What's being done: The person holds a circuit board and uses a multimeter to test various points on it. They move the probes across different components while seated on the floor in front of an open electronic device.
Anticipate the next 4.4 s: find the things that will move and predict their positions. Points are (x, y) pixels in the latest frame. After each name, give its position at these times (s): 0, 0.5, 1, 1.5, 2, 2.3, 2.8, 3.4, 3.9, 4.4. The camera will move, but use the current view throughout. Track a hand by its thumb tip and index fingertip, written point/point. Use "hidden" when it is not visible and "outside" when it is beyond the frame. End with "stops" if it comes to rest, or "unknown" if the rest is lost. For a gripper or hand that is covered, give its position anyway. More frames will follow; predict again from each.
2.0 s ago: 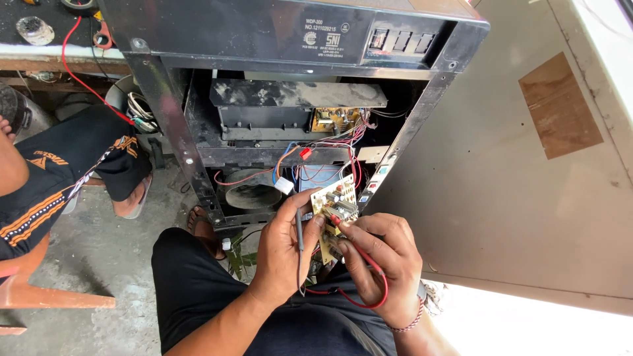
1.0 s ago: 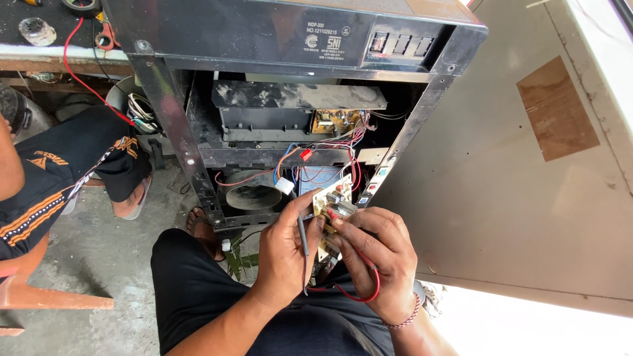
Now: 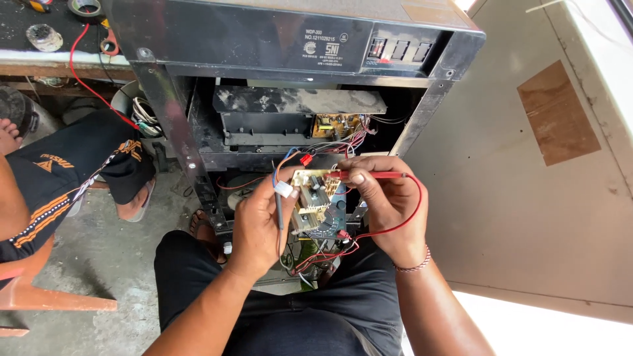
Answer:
red multimeter probe: (364, 175) (353, 175) (354, 165) stops
left hand: (295, 192)/(300, 168) (295, 190)/(299, 170) (299, 195)/(304, 176) (299, 194)/(303, 176) (304, 196)/(309, 176) (302, 197)/(308, 177) (303, 195)/(310, 176) (304, 194)/(312, 175) (305, 193)/(313, 174) (299, 189)/(306, 170)
right hand: (355, 170)/(355, 169) (327, 179)/(334, 168) (331, 170)/(333, 166) (331, 166)/(330, 163) (331, 166)/(331, 164) (330, 165)/(330, 163) (329, 168)/(329, 167) (328, 168)/(330, 167) (323, 169)/(327, 169) (319, 173)/(322, 171)

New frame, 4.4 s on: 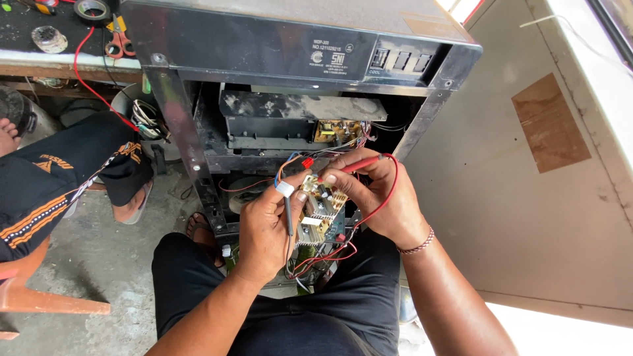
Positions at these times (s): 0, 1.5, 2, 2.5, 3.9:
cream circuit board with heat sinks: (318, 211) (324, 212) (322, 219) (330, 223) (339, 229)
red multimeter probe: (354, 166) (365, 188) (395, 189) (374, 241) (385, 242)
left hand: (302, 192)/(308, 173) (309, 198)/(316, 182) (303, 202)/(305, 183) (307, 207)/(306, 186) (310, 203)/(312, 196)
right hand: (322, 176)/(325, 175) (341, 189)/(343, 185) (391, 189)/(380, 173) (353, 246)/(349, 225) (362, 244)/(355, 224)

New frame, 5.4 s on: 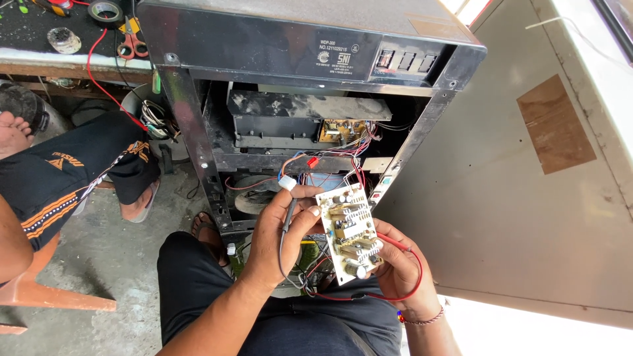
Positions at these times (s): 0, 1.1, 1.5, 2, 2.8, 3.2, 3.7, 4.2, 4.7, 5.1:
cream circuit board with heat sinks: (349, 232) (334, 229) (332, 227) (331, 226) (333, 218) (330, 214) (324, 206) (307, 206) (306, 215) (299, 212)
red multimeter probe: (392, 241) (370, 244) (369, 246) (366, 247) (366, 249) (364, 241) (366, 273) (360, 305) (394, 309) (409, 310)
black multimeter probe: (290, 214) (286, 226) (287, 233) (291, 240) (297, 239) (296, 235) (290, 225) (268, 224) (270, 228) (266, 230)
left hand: (316, 210)/(322, 194) (308, 217)/(313, 200) (311, 224)/(315, 204) (320, 242)/(312, 208) (330, 247)/(315, 207) (326, 241)/(311, 204) (317, 230)/(304, 194) (295, 226)/(282, 185) (297, 228)/(279, 187) (293, 231)/(276, 188)
right hand: (375, 242)/(358, 222) (350, 245)/(340, 221) (349, 244)/(339, 219) (346, 243)/(336, 224) (347, 250)/(347, 220) (346, 250)/(352, 221) (348, 285)/(353, 257) (343, 321)/(348, 290) (372, 318)/(382, 288) (386, 317)/(394, 290)

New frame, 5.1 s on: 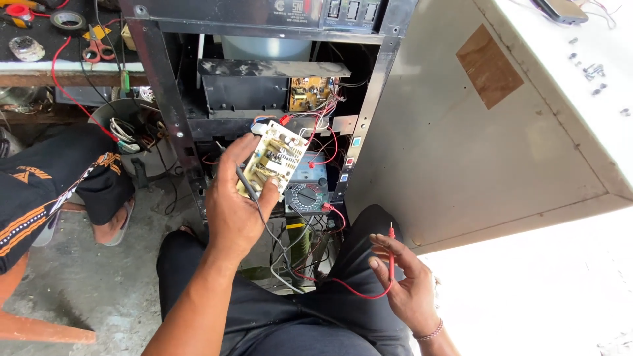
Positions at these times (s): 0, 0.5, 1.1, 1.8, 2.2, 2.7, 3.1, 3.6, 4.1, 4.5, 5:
cream circuit board with heat sinks: (274, 161) (285, 170) (282, 167) (268, 119) (280, 117) (270, 119) stops
red multimeter probe: (391, 253) (392, 261) (393, 261) (380, 171) (333, 111) (323, 110) (317, 111) (318, 109) (326, 112) (335, 107) (335, 104)
black multimeter probe: (244, 181) (252, 191) (248, 190) (235, 104) (255, 98) (234, 111) (235, 113) stops
left hand: (270, 181)/(250, 139) (282, 188)/(258, 151) (279, 187)/(255, 149) (257, 122)/(260, 68) (264, 113)/(285, 67) (269, 139)/(260, 77) (257, 155)/(255, 94) (255, 152)/(253, 91) (256, 151)/(254, 90) (255, 150)/(256, 90) (259, 147)/(257, 88)
right hand: (370, 262)/(375, 239) (372, 269)/(375, 248) (371, 271)/(378, 247) (358, 177)/(368, 171) (293, 147)/(323, 113) (291, 147)/(312, 115) (286, 149)/(307, 112) (285, 146)/(305, 105) (292, 140)/(309, 106) (315, 113)/(318, 109) (314, 110)/(317, 101)

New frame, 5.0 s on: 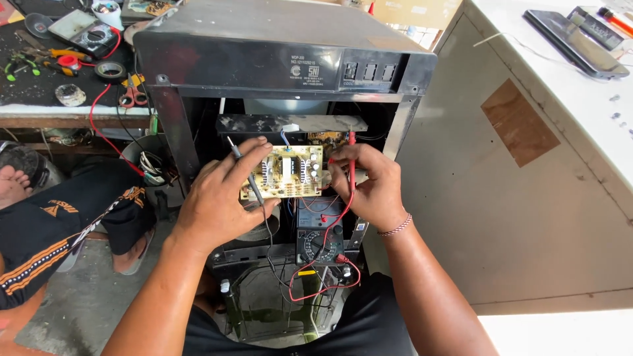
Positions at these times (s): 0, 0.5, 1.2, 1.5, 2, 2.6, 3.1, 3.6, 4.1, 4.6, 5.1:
right hand: (330, 165)/(333, 156) (339, 153)/(340, 146) (338, 156)/(339, 147) (337, 156)/(340, 145) (336, 158)/(341, 143) (332, 164)/(337, 151) (331, 169)/(335, 158) (328, 170)/(333, 159) stops

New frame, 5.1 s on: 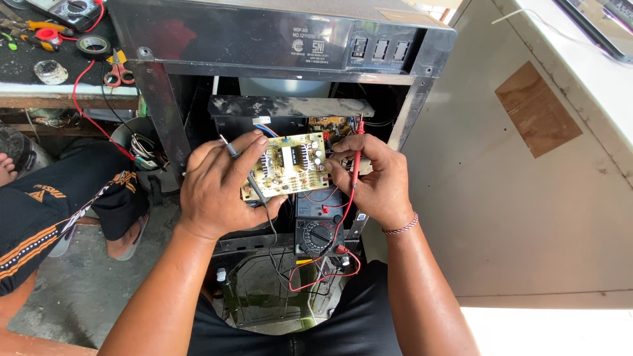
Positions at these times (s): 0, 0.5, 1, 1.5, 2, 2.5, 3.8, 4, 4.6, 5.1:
red multimeter probe: (358, 152) (355, 152) (350, 153) (351, 155) (350, 154) (350, 154) (370, 247) (336, 257) (336, 273) (333, 275)
right hand: (330, 162)/(334, 151) (321, 168)/(332, 152) (319, 168)/(330, 154) (319, 167)/(328, 153) (318, 167)/(328, 154) (317, 166)/(328, 153) (361, 246)/(349, 232) (339, 267)/(317, 255) (328, 278)/(311, 269) (328, 281)/(307, 273)

